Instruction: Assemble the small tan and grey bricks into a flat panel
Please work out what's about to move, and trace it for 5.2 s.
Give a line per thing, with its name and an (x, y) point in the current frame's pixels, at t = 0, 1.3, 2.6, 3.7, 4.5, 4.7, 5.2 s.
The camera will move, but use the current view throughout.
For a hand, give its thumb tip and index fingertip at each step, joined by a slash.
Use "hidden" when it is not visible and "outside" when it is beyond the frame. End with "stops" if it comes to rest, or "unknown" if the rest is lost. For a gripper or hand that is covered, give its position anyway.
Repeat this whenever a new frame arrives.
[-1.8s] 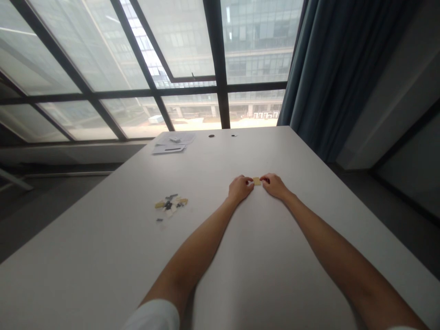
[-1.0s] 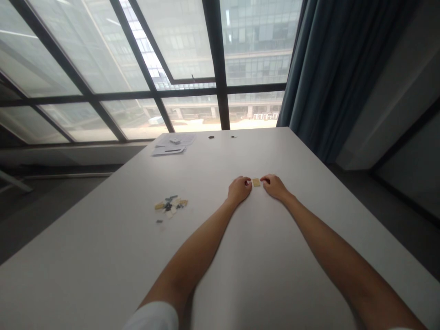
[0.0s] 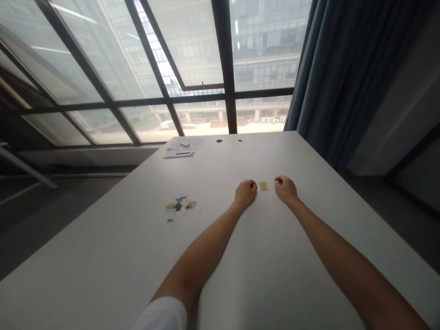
left hand: (254, 185)/(257, 187) (255, 186)/(258, 187) (186, 207)/(184, 205) (184, 207)/(183, 205) (237, 193)/(235, 198) (242, 195)/(242, 199) (242, 198)/(242, 187)
right hand: (278, 182)/(275, 181) (279, 184)/(277, 180) (240, 205)/(235, 207) (239, 211)/(236, 214) (239, 202)/(239, 188) (242, 199)/(240, 191) (245, 197)/(245, 192)

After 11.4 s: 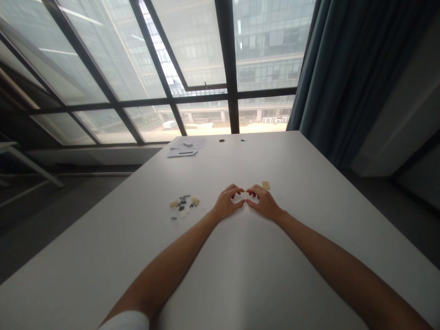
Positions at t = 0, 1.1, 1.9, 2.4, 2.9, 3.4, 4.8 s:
small white brick plate: (245, 195) (244, 196) (245, 195) (266, 171) (275, 182) (271, 184) (271, 185)
left hand: (243, 201)/(245, 193) (243, 201)/(245, 192) (243, 200)/(245, 192) (242, 195)/(244, 188) (241, 197)/(246, 192) (240, 198)/(245, 194) (260, 185)/(260, 185)
right hand: (248, 200)/(246, 194) (248, 200)/(246, 194) (247, 199)/(245, 193) (264, 173)/(266, 170) (275, 184)/(275, 180) (273, 188)/(272, 183) (275, 185)/(273, 185)

